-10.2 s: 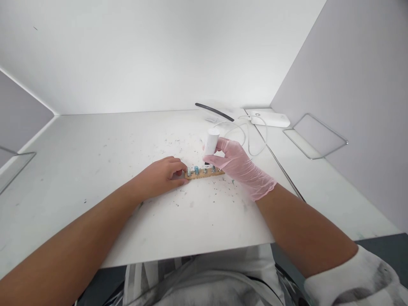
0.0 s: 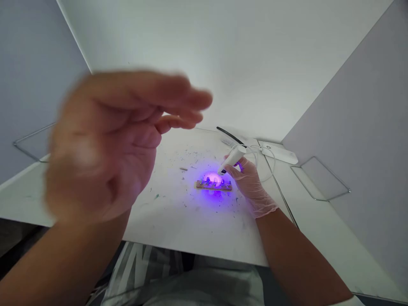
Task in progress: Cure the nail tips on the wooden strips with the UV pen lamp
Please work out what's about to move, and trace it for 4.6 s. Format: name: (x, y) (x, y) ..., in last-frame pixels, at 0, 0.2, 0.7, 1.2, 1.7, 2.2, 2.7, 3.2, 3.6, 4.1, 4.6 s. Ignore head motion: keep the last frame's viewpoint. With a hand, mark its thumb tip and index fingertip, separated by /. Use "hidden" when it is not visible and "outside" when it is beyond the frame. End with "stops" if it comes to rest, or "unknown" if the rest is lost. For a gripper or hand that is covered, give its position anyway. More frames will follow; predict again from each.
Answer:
left hand: (155, 138)/(189, 102) (191, 138)/(203, 137) (189, 165)/(192, 168) (195, 175)/(178, 176) (194, 180)/(187, 184) (193, 182)/(190, 184) (196, 184)/(196, 180) (196, 187)/(197, 182) (199, 187)/(196, 185) (195, 186)/(189, 184) (198, 187)/(191, 185)

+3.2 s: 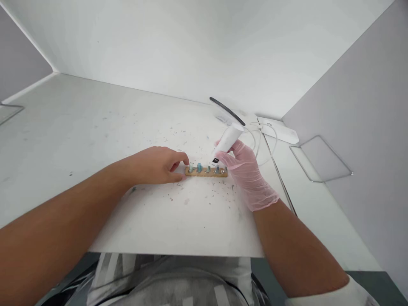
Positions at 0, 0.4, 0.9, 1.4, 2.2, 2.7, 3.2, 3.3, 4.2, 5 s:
left hand: (183, 176)/(184, 169) (187, 176)/(183, 172) (182, 174)/(174, 172) (185, 175)/(177, 174) stops

